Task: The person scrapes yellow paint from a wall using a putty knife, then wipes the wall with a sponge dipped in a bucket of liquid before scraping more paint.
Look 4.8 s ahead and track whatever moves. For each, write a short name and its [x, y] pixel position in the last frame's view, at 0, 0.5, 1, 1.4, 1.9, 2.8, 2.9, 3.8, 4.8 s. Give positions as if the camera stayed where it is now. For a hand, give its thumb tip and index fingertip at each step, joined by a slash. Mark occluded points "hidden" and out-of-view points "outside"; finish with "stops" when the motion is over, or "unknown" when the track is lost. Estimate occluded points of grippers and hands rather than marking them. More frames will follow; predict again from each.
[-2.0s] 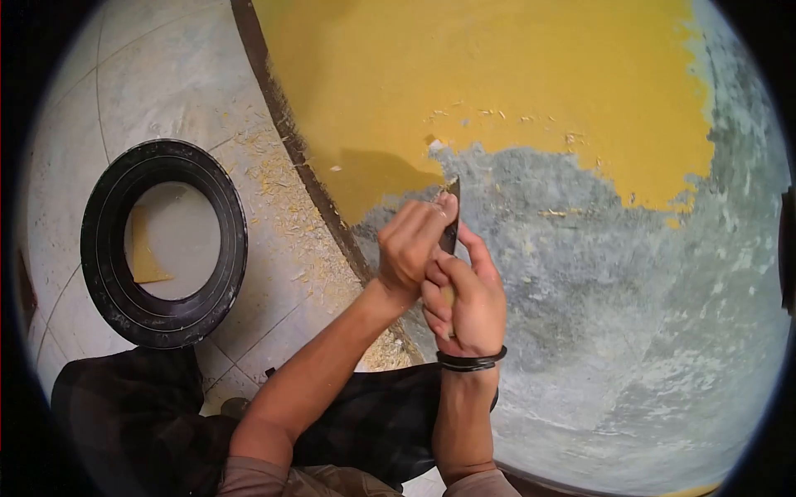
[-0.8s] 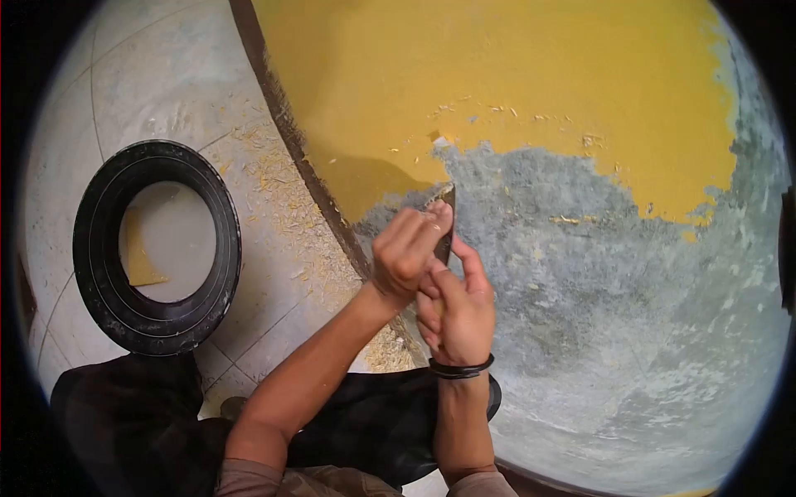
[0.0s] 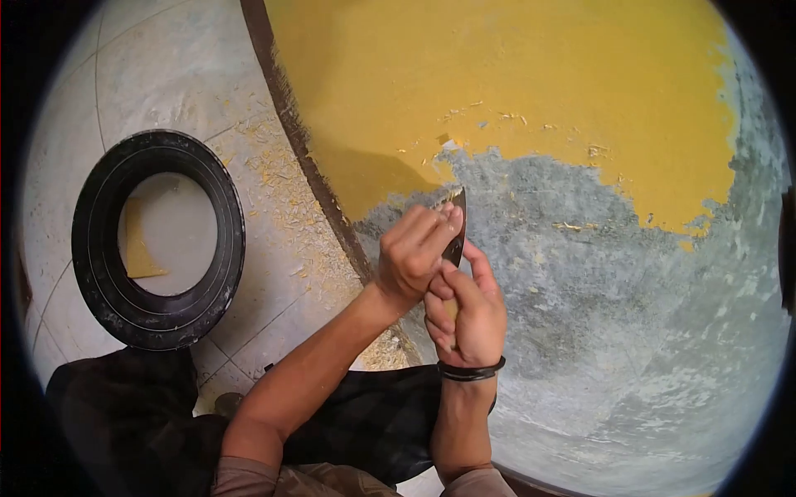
putty knife with wooden handle: [453, 256] [439, 241] [431, 231] [435, 233] [454, 256] [426, 232] [410, 214] [407, 217] [416, 252]
left hand: [466, 253]/[454, 204] [459, 251]/[443, 197] [457, 246]/[432, 188] [449, 226]/[435, 195] [457, 233]/[450, 211] [443, 236]/[432, 212] [417, 207]/[410, 192] [421, 215]/[405, 189] [426, 250]/[421, 227]
right hand: [447, 264]/[449, 236] [433, 248]/[437, 226] [428, 239]/[429, 217] [431, 241]/[434, 220] [442, 255]/[447, 235] [421, 246]/[427, 229] [401, 225]/[409, 205] [400, 226]/[407, 207] [405, 261]/[412, 239]

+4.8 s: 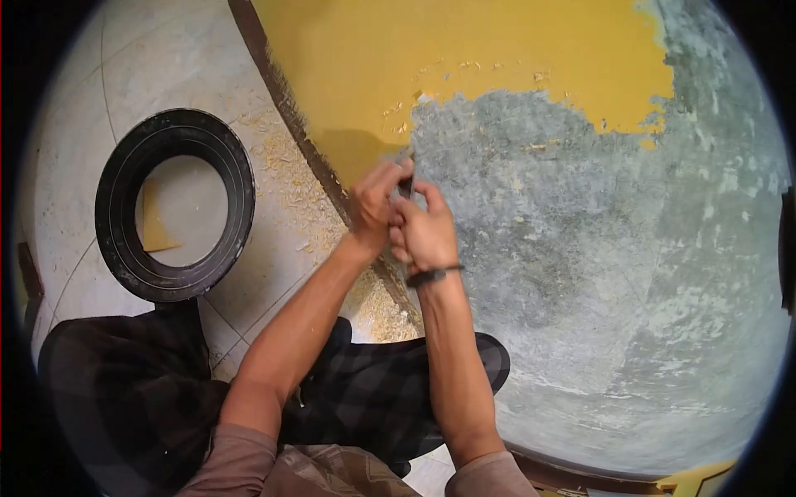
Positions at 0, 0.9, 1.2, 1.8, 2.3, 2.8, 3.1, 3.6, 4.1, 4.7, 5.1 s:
putty knife with wooden handle: [405, 193] [407, 169] [417, 181] [399, 179] [391, 164] [378, 171] [391, 184] [384, 174] [396, 187] [411, 188] [556, 276]
left hand: [414, 189]/[408, 171] [413, 157]/[402, 144] [427, 174]/[416, 155] [408, 170]/[401, 151] [395, 157]/[389, 146] [386, 162]/[376, 149] [399, 181]/[391, 165] [386, 171]/[382, 156] [397, 181]/[394, 163] [411, 193]/[412, 160] [500, 232]/[519, 205]
right hand: [396, 200]/[401, 184] [401, 173]/[407, 162] [404, 183]/[409, 170] [389, 182]/[395, 172] [387, 170]/[389, 161] [371, 173]/[377, 164] [381, 193]/[387, 183] [378, 182]/[382, 173] [388, 193]/[394, 183] [412, 194]/[414, 183] [565, 306]/[561, 262]

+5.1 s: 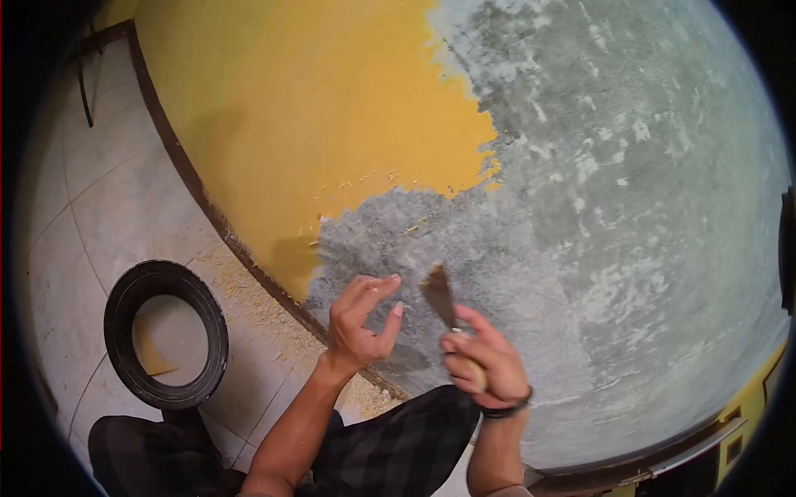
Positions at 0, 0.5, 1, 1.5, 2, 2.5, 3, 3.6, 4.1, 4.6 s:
putty knife with wooden handle: [449, 321] [330, 264] [521, 284] [453, 297] [505, 289] [529, 268] [513, 250] [504, 237] [519, 231] [524, 241]
left hand: [393, 305]/[397, 282] [312, 265]/[314, 258] [514, 330]/[530, 315] [493, 307]/[500, 293] [491, 321]/[513, 284] [540, 283]/[535, 224] [513, 251]/[513, 208] [508, 242]/[506, 195] [521, 239]/[519, 192] [522, 245]/[520, 200]
right hand: [461, 340]/[453, 308] [329, 273]/[328, 251] [524, 312]/[540, 263] [422, 323]/[432, 290] [508, 316]/[495, 272] [537, 277]/[518, 245] [520, 262]/[505, 233] [511, 255]/[496, 229] [530, 241]/[514, 215] [532, 248]/[520, 226]

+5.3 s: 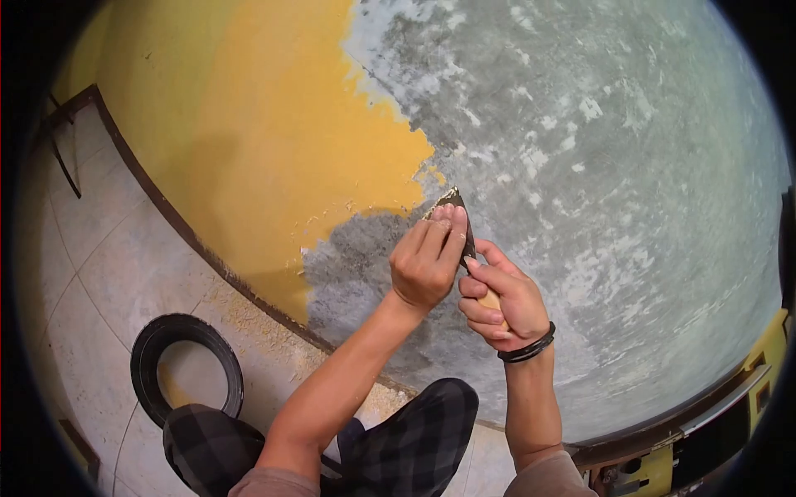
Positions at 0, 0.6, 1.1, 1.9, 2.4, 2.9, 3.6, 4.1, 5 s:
putty knife with wooden handle: [470, 257] [472, 253] [454, 241] [438, 272] [428, 260] [429, 260] [433, 277] [416, 269] [416, 271]
left hand: [453, 231]/[461, 205] [454, 223]/[455, 199] [439, 217]/[439, 193] [451, 263]/[431, 227] [433, 242]/[419, 216] [436, 245]/[429, 226] [449, 276]/[426, 231] [422, 253]/[406, 225] [408, 240]/[404, 222]
right hand: [477, 256]/[465, 240] [476, 256]/[463, 238] [462, 247]/[454, 232] [443, 275]/[434, 259] [432, 267]/[426, 253] [432, 264]/[427, 250] [442, 278]/[438, 257] [420, 273]/[414, 257] [414, 270]/[412, 259]

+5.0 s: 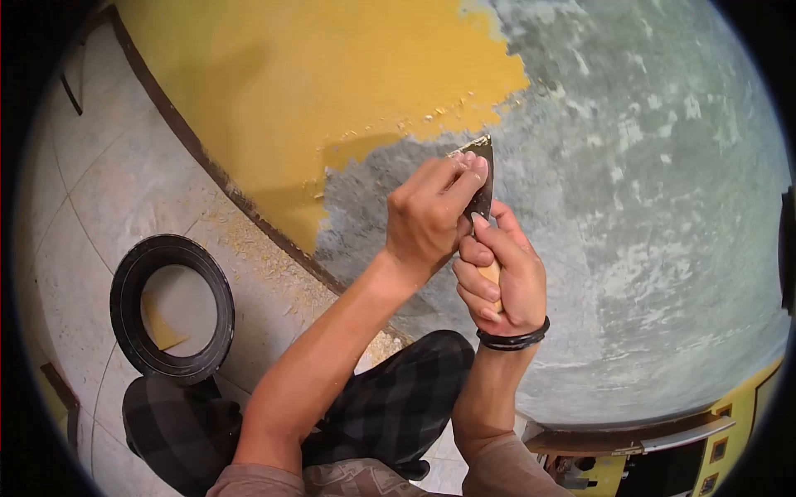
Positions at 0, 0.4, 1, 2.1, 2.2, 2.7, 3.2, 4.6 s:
putty knife with wooden handle: [480, 217] [469, 169] [502, 213] [518, 188] [506, 180] [510, 234] [372, 283] hidden
black plastic bucket: [173, 308] [173, 308] [173, 308] [173, 308] [173, 308] [173, 308] [173, 308] [162, 285]
left hand: [475, 179]/[475, 155] [465, 150]/[468, 138] [495, 175]/[501, 160] [528, 163]/[514, 130] [515, 171]/[515, 143] [500, 228]/[526, 205] [300, 266]/[290, 235] [191, 294]/[175, 274]
right hand: [483, 217]/[478, 203] [476, 176]/[474, 169] [505, 211]/[500, 202] [529, 187]/[519, 179] [514, 182]/[506, 171] [519, 248]/[516, 228] [386, 308]/[376, 288] [303, 310]/[297, 295]

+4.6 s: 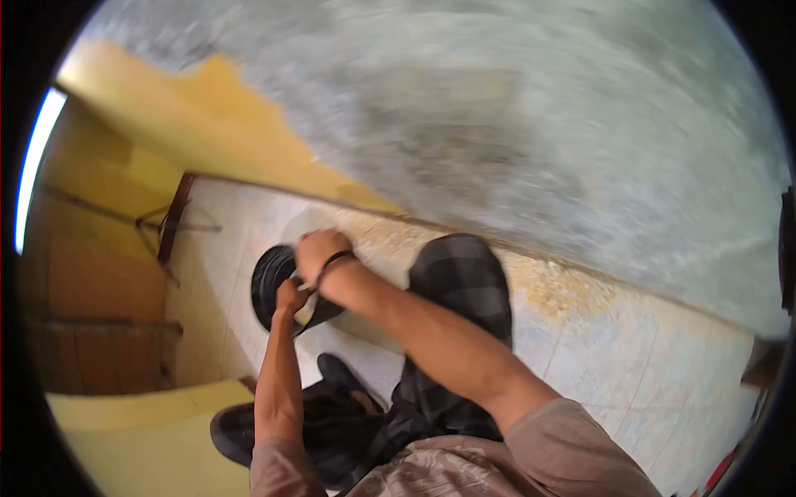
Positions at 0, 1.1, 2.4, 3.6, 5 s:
yellow sponge: hidden [311, 307] [293, 297] [186, 192] [240, 124]
left hand: [313, 286]/[302, 278] [317, 297]/[312, 289] [303, 290]/[294, 286] [203, 178]/[196, 172] [252, 114]/[256, 112]
right hand: [309, 265]/[312, 256] [279, 277]/[285, 274] [282, 268]/[283, 262] [290, 312]/[292, 306] [323, 317]/[326, 305]

